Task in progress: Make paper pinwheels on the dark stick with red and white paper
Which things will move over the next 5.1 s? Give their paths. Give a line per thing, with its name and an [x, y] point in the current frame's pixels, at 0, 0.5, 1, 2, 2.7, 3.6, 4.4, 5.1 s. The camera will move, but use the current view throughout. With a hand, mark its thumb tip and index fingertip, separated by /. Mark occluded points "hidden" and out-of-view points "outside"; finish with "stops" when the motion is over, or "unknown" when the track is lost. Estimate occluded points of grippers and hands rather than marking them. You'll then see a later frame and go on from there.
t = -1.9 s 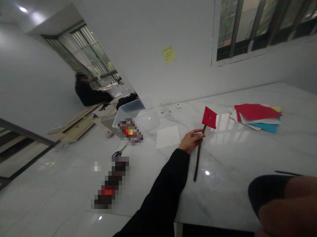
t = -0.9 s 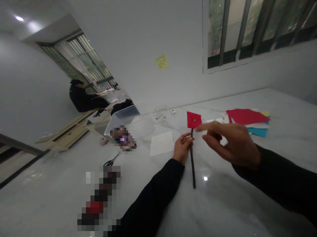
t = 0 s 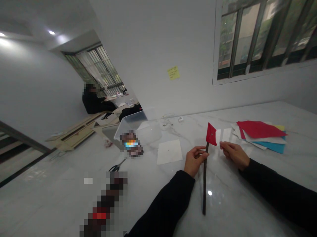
right hand: [220, 142]/[222, 149] [217, 146]/[217, 142] [219, 144]/[218, 143] [222, 140]/[222, 148] [220, 142]/[223, 157] [221, 142]/[219, 145] [221, 140]/[226, 154] [220, 143]/[215, 145]

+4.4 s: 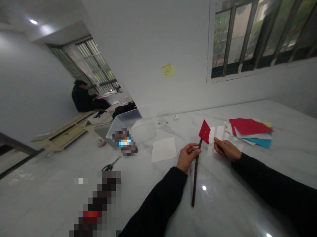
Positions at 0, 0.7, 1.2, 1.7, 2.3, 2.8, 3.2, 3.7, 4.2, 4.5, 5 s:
red paper square (pinwheel head): [205, 132] [206, 132] [214, 137] [210, 135] [210, 135] [210, 135] [209, 135] [210, 135] [209, 133] [206, 132] [211, 136]
left hand: [201, 150]/[199, 146] [202, 152]/[200, 147] [206, 156]/[204, 150] [204, 153]/[202, 148] [205, 155]/[203, 149] [205, 154]/[203, 148] [205, 154]/[202, 148] [205, 155]/[203, 149] [204, 153]/[202, 147] [203, 152]/[200, 146] [206, 154]/[203, 148]
right hand: [213, 138]/[218, 151] [213, 141]/[208, 142] [220, 136]/[220, 129] unknown

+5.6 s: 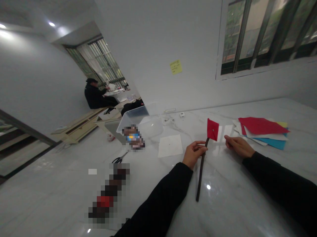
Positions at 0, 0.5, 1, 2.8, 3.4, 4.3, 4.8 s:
red paper square (pinwheel head): [212, 130] [218, 133] [218, 133] [214, 129] [214, 131] [200, 124] [207, 131]
dark stick: [202, 169] [202, 171] [201, 171] [201, 169] [201, 169] [216, 167] [224, 179]
small metal pin: [214, 130] hidden hidden [215, 129] [214, 130] [200, 123] [207, 130]
left hand: [208, 148]/[206, 143] [212, 152]/[210, 146] [212, 152]/[210, 146] [209, 149]/[207, 144] [209, 149]/[207, 144] [207, 145]/[205, 142] [214, 154]/[211, 150]
right hand: [224, 136]/[228, 148] [225, 136]/[223, 131] [225, 135]/[224, 128] [226, 132]/[222, 133] [223, 136]/[220, 143] [217, 152]/[212, 154] [213, 158]/[215, 167]

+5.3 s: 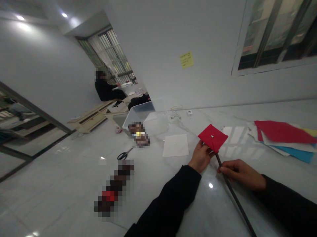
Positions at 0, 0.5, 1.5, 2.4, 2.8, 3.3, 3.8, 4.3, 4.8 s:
red paper square (pinwheel head): [213, 138] [216, 140] [222, 141] [225, 137] [226, 138] [225, 139] [225, 140] [224, 141] [219, 141]
dark stick: [232, 192] [233, 189] [214, 189] stops
small metal pin: [212, 136] [216, 138] [221, 141] [226, 136] [225, 137] [224, 139] [225, 140] [227, 142] [229, 139]
left hand: [214, 143]/[211, 139] [215, 138]/[215, 137] [224, 138]/[224, 137] [217, 135]/[217, 133] [223, 136]/[223, 136] [223, 138]/[222, 136] [225, 139]/[223, 136] [224, 141]/[223, 138] [219, 139]/[217, 137]
right hand: [219, 169]/[220, 177] [222, 145]/[221, 150] [223, 144]/[222, 145] [226, 140]/[228, 142] [227, 141]/[226, 142] [226, 143]/[225, 140] [229, 142]/[226, 137] [227, 142]/[228, 143] [228, 142]/[227, 141]

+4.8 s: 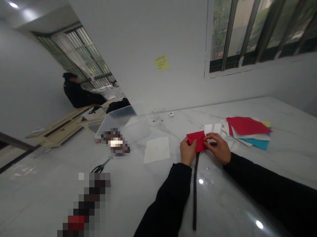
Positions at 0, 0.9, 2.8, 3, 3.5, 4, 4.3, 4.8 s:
red paper square (pinwheel head): [197, 142] [196, 140] [206, 138] [205, 141] [202, 138] stops
right hand: [205, 142]/[204, 141] [215, 163]/[213, 167] [203, 145]/[203, 136] [204, 143]/[205, 133] unknown

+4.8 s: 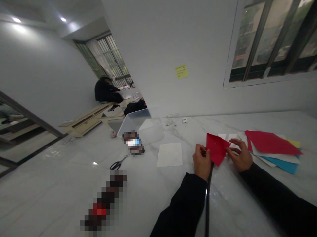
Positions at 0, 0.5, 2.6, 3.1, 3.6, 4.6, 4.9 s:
red paper square (pinwheel head): [217, 148] [218, 148] [261, 143] [262, 142] hidden hidden hidden
white paper square: [170, 155] [170, 155] [170, 155] [169, 153] [170, 149] [165, 139] [178, 140]
left hand: [209, 151]/[207, 151] [208, 151]/[207, 152] [209, 151]/[209, 147] [188, 150]/[187, 143] [178, 154]/[173, 145] [167, 145]/[167, 143] [174, 140]/[175, 137]
right hand: [225, 147]/[231, 141] [227, 147]/[230, 146] [258, 153]/[258, 142] [256, 153]/[260, 142] unknown

